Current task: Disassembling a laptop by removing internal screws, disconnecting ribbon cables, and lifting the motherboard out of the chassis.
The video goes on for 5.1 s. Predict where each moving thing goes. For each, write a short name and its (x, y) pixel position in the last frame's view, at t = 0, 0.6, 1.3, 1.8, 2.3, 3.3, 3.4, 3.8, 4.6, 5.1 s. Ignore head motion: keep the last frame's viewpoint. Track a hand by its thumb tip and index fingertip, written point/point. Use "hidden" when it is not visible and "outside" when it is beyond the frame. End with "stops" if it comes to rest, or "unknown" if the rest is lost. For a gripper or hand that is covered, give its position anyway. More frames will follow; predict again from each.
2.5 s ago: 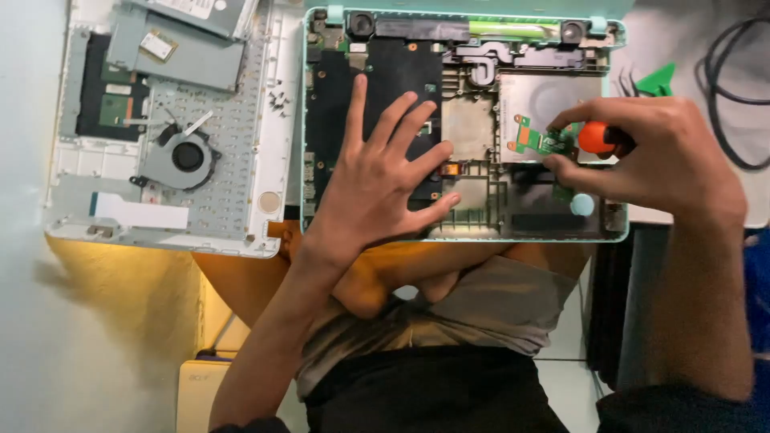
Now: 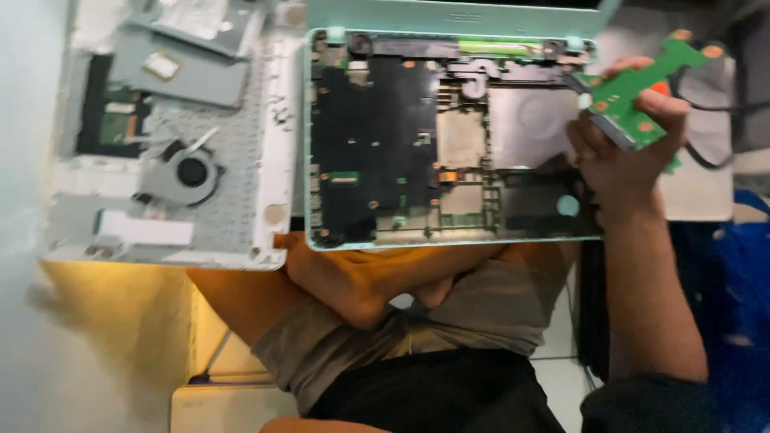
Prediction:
small green circuit board: (638, 94) outside (676, 172) (645, 162) stops
orange and black screwdriver: (659, 89) (769, 189) (677, 183) (540, 111) (368, 21) (361, 64) (361, 64) (360, 66) (315, 75) (298, 86)
right hand: (650, 103)/(621, 79) (741, 212)/(715, 187) (655, 185)/(685, 176) unknown

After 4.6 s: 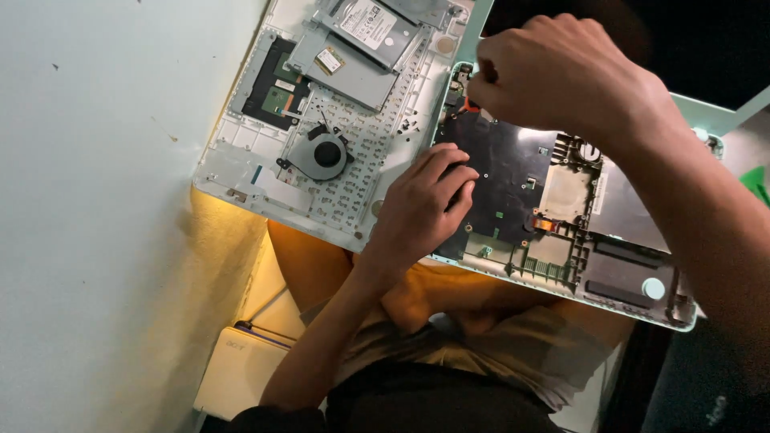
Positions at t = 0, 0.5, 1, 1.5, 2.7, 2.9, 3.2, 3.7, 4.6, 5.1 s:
orange and black screwdriver: (476, 99) (454, 102) (463, 89) (470, 80) (468, 71) (454, 92) (459, 78) (463, 71) stops
left hand: (466, 186)/(471, 176) (462, 182)/(460, 155) (445, 171)/(423, 117) (450, 171)/(428, 116) (454, 168)/(433, 110) (465, 153)/(446, 111) (457, 140)/(455, 100) (453, 139)/(450, 83) (457, 129)/(450, 80) (453, 167)/(437, 116)
right hand: (496, 78)/(523, 91) (463, 89)/(474, 83) (462, 99)/(462, 89) (464, 58)/(467, 39) (472, 81)/(476, 55) (445, 65)/(459, 51) (432, 51)/(488, 57) (459, 93)/(456, 59) (446, 51)/(481, 45) (459, 73)/(466, 44)

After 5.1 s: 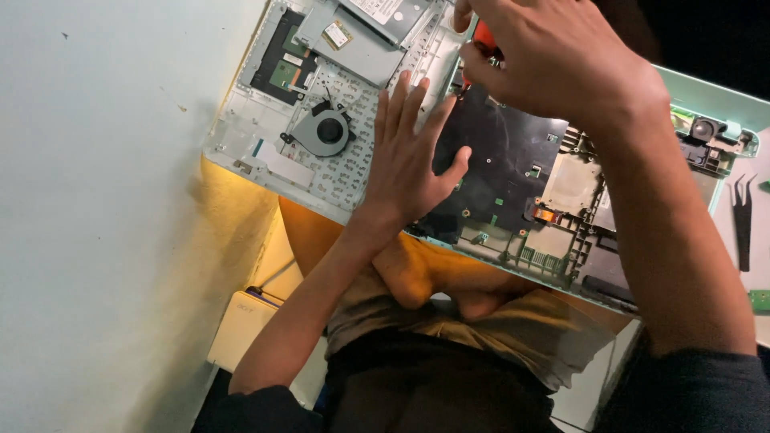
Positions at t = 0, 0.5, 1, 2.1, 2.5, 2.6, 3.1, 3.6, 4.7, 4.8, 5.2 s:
orange and black screwdriver: (480, 46) (470, 47) (475, 41) (480, 34) (477, 35) (473, 36) (480, 35) (488, 36) (489, 27) (488, 32) (498, 34)
tiny screw: hidden hidden hidden hidden hidden hidden hidden hidden hidden (461, 95) (443, 104)
right hand: (473, 52)/(483, 21) (472, 51)/(479, 38) (473, 50)/(476, 28) (461, 33)/(498, 22) (477, 44)/(478, 13) (459, 57)/(475, 17) (478, 41)/(493, 23) (482, 32)/(489, 12) (480, 39)/(489, 11) (467, 33)/(495, 10) (478, 29)/(501, 3)

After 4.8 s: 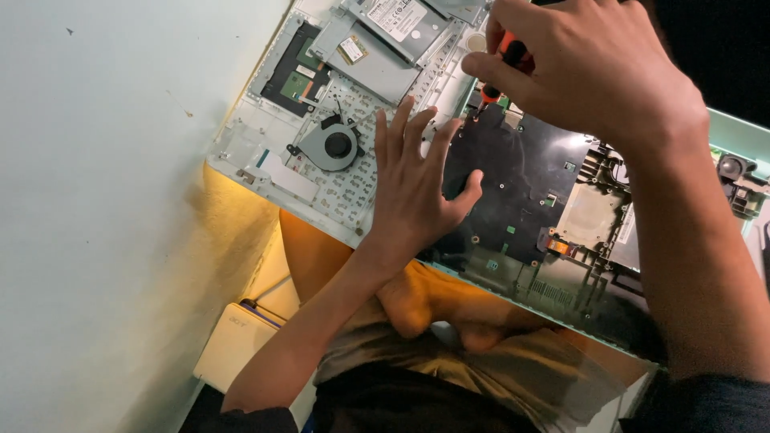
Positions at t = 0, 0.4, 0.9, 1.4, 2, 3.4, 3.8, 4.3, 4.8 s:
orange and black screwdriver: (505, 60) (516, 63) (506, 80) (516, 71) (574, 186) (570, 158) (545, 208) (541, 218) (493, 214)
tiny screw: (475, 119) (457, 127) (433, 136) hidden hidden hidden hidden hidden hidden
left hand: (475, 173)/(457, 120) (470, 163)/(453, 120) (430, 145)/(428, 137) (432, 163)/(434, 142) (467, 248)/(460, 184) (449, 272)/(460, 188) (463, 267)/(465, 186) (467, 256)/(464, 185) (462, 251)/(470, 200)
right hand: (485, 60)/(513, 40) (497, 56)/(521, 34) (493, 72)/(510, 48) (498, 67)/(523, 51) (565, 189)/(586, 178) (570, 141)/(582, 139) (541, 196)/(556, 189) (533, 213)/(551, 200) (476, 205)/(531, 238)

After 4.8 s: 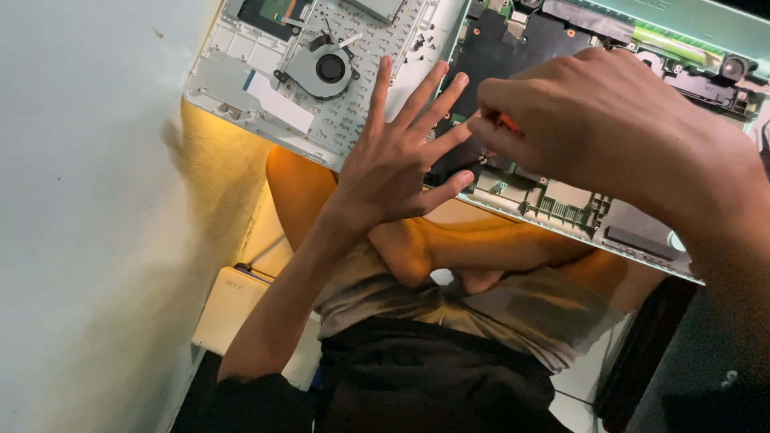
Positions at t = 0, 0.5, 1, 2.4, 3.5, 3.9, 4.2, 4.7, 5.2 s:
orange and black screwdriver: (505, 124) (510, 118) (509, 115) (507, 125) (519, 126) (509, 121) (508, 123) (506, 120) (543, 106)
right hand: (486, 116)/(548, 146) (489, 104)/(529, 98) (488, 122)/(513, 96) (489, 134)/(518, 106) (494, 133)/(516, 98) (494, 136)/(514, 100) (490, 129)/(516, 107) (501, 131)/(510, 98) (544, 114)/(544, 89)

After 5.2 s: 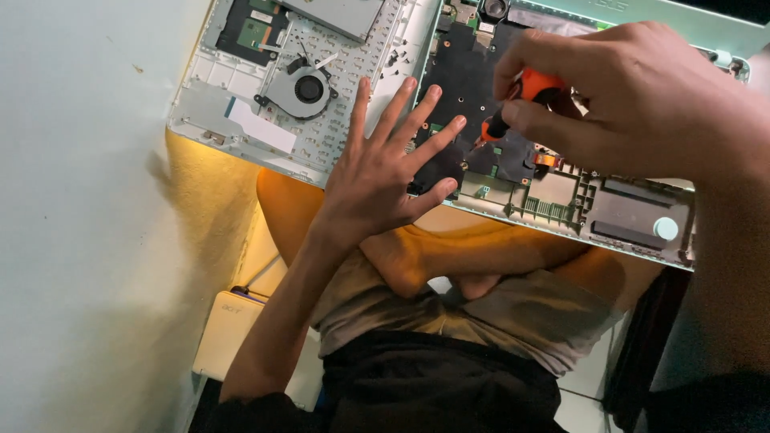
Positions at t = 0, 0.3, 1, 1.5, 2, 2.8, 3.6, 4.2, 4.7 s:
orange and black screwdriver: (517, 105) (550, 125) (478, 171) (494, 102) (456, 34) (576, 117) (741, 24) (613, 12) outside
left hand: (457, 183)/(462, 120) (458, 185)/(461, 118) (455, 188)/(453, 111) (463, 185)/(449, 98) (459, 183)/(443, 98) (461, 189)/(439, 97) (462, 189)/(447, 97) (506, 118)/(481, 37) (502, 114)/(477, 37)
right hand: (519, 112)/(517, 88) (497, 120)/(528, 123) (475, 168)/(493, 167) (468, 104)/(475, 93) (445, 41)/(443, 22) (539, 112)/(569, 115) (714, 36)/outside (585, 26)/outside outside

